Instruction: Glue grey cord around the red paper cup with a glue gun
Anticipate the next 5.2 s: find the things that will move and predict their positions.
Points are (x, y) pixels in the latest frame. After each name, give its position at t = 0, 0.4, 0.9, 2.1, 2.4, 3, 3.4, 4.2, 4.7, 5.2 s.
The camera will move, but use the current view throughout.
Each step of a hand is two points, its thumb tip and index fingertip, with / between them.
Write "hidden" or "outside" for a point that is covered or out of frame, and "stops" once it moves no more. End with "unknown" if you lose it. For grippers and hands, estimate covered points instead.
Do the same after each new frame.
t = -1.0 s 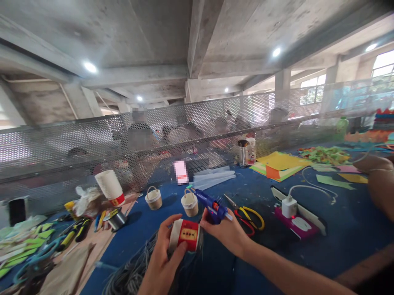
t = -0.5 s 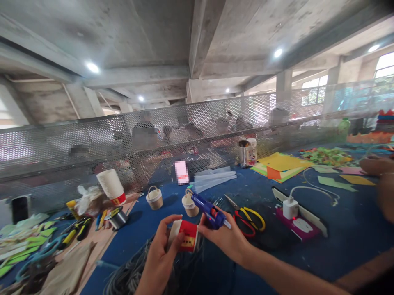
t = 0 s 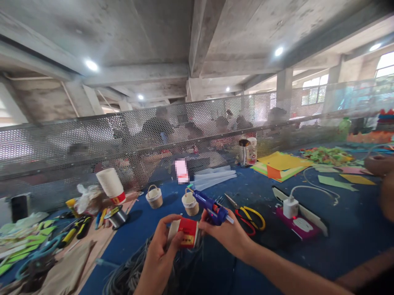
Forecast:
red and white paper cup: (184, 233) (174, 225) (164, 219) (174, 225) (181, 227) (182, 228) (172, 224) (161, 221) stops
blue glue gun: (212, 209) (211, 212) (207, 220) (211, 214) (212, 211) (210, 211) (210, 213) (200, 233) stops
grey cord: (131, 272) (175, 251) (170, 246) (179, 251) (131, 273) (130, 273) (179, 250) (170, 252) stops
left hand: (183, 228)/(178, 218) (172, 221)/(166, 213) (162, 217)/(155, 210) (181, 228)/(165, 219) (187, 233)/(173, 224) (188, 238)/(176, 227) (180, 226)/(164, 218) (170, 220)/(153, 214) stops
right hand: (196, 223)/(203, 220) (199, 222)/(201, 218) (197, 234)/(199, 227) (199, 225)/(202, 221) (196, 225)/(201, 220) (195, 225)/(203, 220) (200, 223)/(203, 218) (194, 250)/(197, 244) stops

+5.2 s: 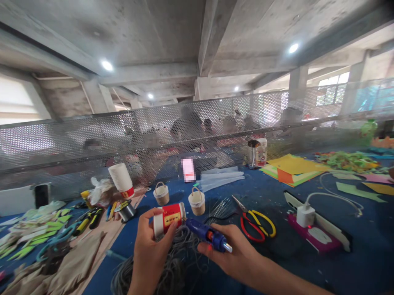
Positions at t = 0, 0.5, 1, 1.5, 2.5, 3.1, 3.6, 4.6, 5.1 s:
red and white paper cup: (169, 219) (171, 218) (172, 218) (173, 218) (175, 217) (180, 221) (180, 224) (190, 237) (190, 237)
blue glue gun: (207, 234) (209, 232) (210, 229) (213, 226) (216, 218) (220, 212) (214, 219) (216, 223) (216, 224)
grey cord: (177, 250) (179, 249) (179, 248) (183, 246) (189, 244) (190, 246) (191, 249) (135, 270) (135, 270)
left hand: (179, 218)/(162, 211) (179, 220)/(164, 212) (179, 222)/(164, 214) (181, 224)/(167, 216) (182, 231)/(177, 225) (188, 228)/(175, 220) (189, 228)/(173, 218) (199, 235)/(186, 221) (199, 236)/(186, 222)
right hand: (203, 250)/(205, 243) (203, 245)/(206, 244) (202, 243)/(207, 244) (203, 236)/(211, 244) (207, 228)/(219, 247) (206, 225)/(211, 226) (203, 233)/(208, 231) (216, 231)/(216, 230) (216, 229)/(214, 229)

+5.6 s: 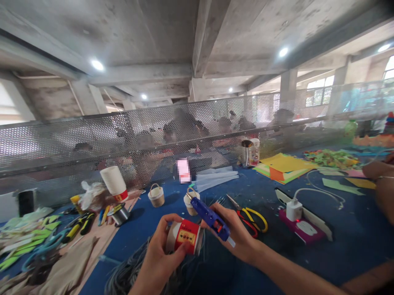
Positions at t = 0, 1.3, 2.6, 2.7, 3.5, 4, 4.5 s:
red and white paper cup: (185, 238) (183, 231) (184, 234) (184, 234) (185, 236) (182, 225) (183, 227)
left hand: (191, 237)/(179, 222) (187, 232)/(174, 219) (188, 237)/(175, 224) (188, 237)/(175, 224) (189, 240)/(177, 227) (187, 234)/(174, 221) (185, 228)/(175, 210)

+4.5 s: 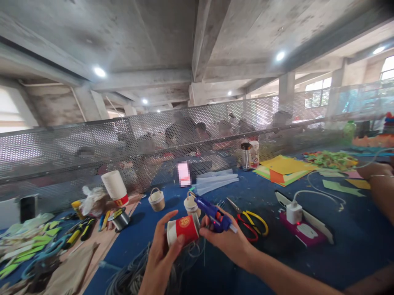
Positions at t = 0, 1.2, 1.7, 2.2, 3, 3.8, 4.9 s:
red and white paper cup: (183, 231) (187, 247) (186, 246) (185, 245) (167, 223) stops
blue glue gun: (213, 213) (213, 212) (212, 212) (212, 212) (208, 224) (204, 230) (205, 230)
grey cord: (129, 275) (130, 277) (129, 278) (128, 278) (184, 247) (177, 248) (179, 247)
left hand: (185, 232)/(176, 214) (189, 244)/(182, 223) (188, 243)/(181, 225) (186, 241)/(179, 224) (176, 235)/(172, 222) (169, 226)/(161, 213) (171, 225)/(161, 215)
right hand: (199, 231)/(206, 225) (202, 229)/(206, 221) (201, 229)/(207, 219) (202, 232)/(203, 231) (201, 237)/(201, 223) (198, 245)/(199, 242) (198, 241)/(202, 243)

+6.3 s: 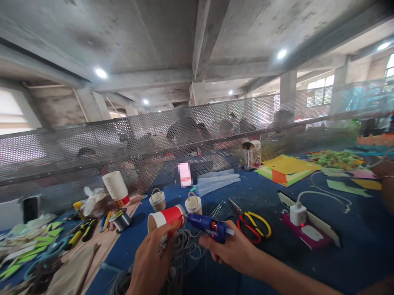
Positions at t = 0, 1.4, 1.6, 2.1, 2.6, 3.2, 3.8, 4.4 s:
red and white paper cup: (167, 221) (172, 225) (173, 226) (171, 222) (168, 224) (167, 225) (171, 227) (181, 234)
blue glue gun: (209, 227) (213, 218) (213, 218) (212, 220) (210, 225) (209, 227) (217, 214) (211, 219)
grey cord: (182, 250) (186, 251) (187, 251) (185, 250) (182, 251) (182, 252) (184, 253) (184, 259)
left hand: (175, 232)/(172, 229) (173, 242)/(185, 235) (172, 245)/(188, 237) (176, 237)/(178, 232) (173, 232)/(168, 228) (172, 230)/(165, 226) (177, 230)/(167, 224) (185, 234)/(174, 227)
right hand: (200, 239)/(209, 241) (203, 229)/(214, 246) (203, 230)/(214, 246) (202, 233)/(212, 247) (200, 238)/(212, 251) (199, 241)/(213, 253) (205, 225)/(206, 232) (197, 242)/(205, 234)

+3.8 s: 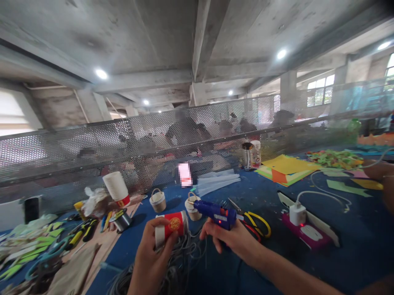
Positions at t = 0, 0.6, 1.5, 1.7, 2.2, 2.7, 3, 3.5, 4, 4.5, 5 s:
red and white paper cup: (171, 227) (181, 234) (188, 247) (188, 247) (187, 244) (186, 242) (186, 243) (187, 247) (187, 236) (185, 235) (187, 242)
blue glue gun: (216, 214) (211, 219) (220, 204) (220, 203) (218, 206) (217, 209) (215, 211) (213, 213) (219, 204) (215, 211) (217, 212)
grey cord: (183, 252) (184, 258) (132, 275) (131, 276) (130, 277) (129, 277) (129, 277) (130, 275) (133, 271) (130, 277) (129, 279)
left hand: (177, 230)/(167, 224) (185, 233)/(174, 226) (191, 247)/(182, 235) (189, 248)/(181, 235) (188, 246)/(179, 236) (186, 245)/(176, 236) (185, 247)/(175, 237) (190, 253)/(181, 248) (189, 249)/(184, 243) (186, 236)/(177, 219) (189, 241)/(180, 219)
right hand: (204, 224)/(205, 232) (197, 242)/(205, 234) (207, 217)/(211, 218) (208, 219)/(211, 219) (206, 223)/(210, 222) (202, 227)/(209, 226) (200, 230)/(209, 228) (200, 234)/(208, 230) (204, 218)/(210, 220) (201, 231)/(206, 226) (203, 224)/(207, 224)

